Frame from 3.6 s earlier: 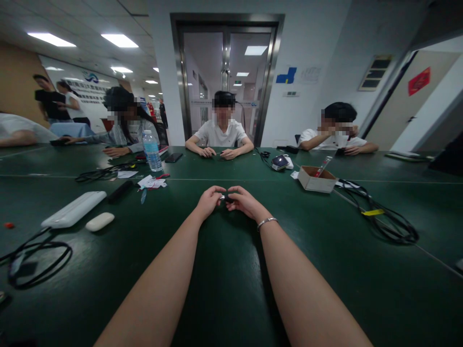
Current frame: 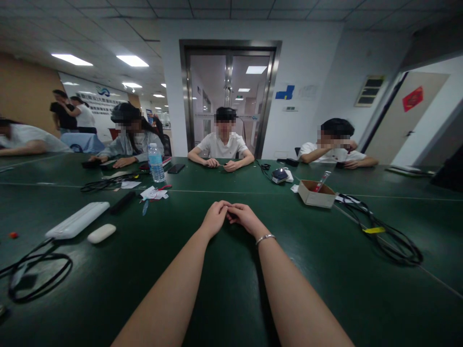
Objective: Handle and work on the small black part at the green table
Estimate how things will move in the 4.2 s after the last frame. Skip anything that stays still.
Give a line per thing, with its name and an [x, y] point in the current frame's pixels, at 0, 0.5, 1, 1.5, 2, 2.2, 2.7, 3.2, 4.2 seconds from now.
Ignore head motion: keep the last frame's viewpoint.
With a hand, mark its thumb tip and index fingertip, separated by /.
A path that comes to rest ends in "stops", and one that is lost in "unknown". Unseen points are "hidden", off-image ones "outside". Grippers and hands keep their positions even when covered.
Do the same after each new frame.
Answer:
right hand: [225, 208]/[226, 210] [228, 207]/[229, 205] [230, 209]/[229, 205] [230, 209]/[229, 205] [229, 210]/[229, 205] [230, 209]/[229, 204] [229, 210]/[229, 204] [229, 210]/[229, 204] [221, 217]/[223, 211]

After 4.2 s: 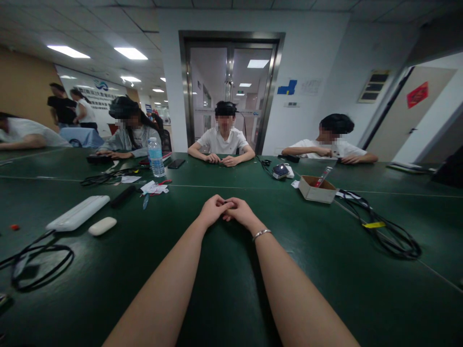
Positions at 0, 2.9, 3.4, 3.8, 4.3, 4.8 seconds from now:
left hand: [233, 204]/[226, 205] [238, 208]/[240, 208] [235, 206]/[237, 203] [235, 205]/[236, 205] [229, 197]/[226, 197] [232, 203]/[231, 200]

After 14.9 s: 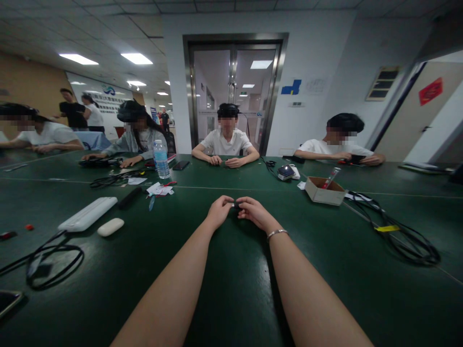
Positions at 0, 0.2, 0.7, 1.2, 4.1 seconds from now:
right hand: [239, 206]/[237, 201] [238, 206]/[237, 201] [239, 205]/[237, 201] [239, 205]/[238, 201] [239, 218]/[237, 215]

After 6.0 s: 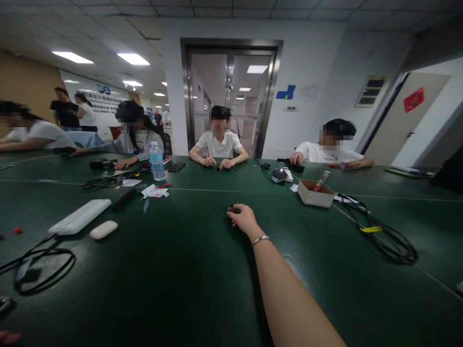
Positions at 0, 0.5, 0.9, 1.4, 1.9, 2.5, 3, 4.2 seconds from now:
right hand: [228, 214]/[228, 211] [227, 213]/[228, 210] [227, 214]/[227, 210] [228, 210]/[225, 206] [228, 210]/[227, 207] [232, 206]/[231, 202] stops

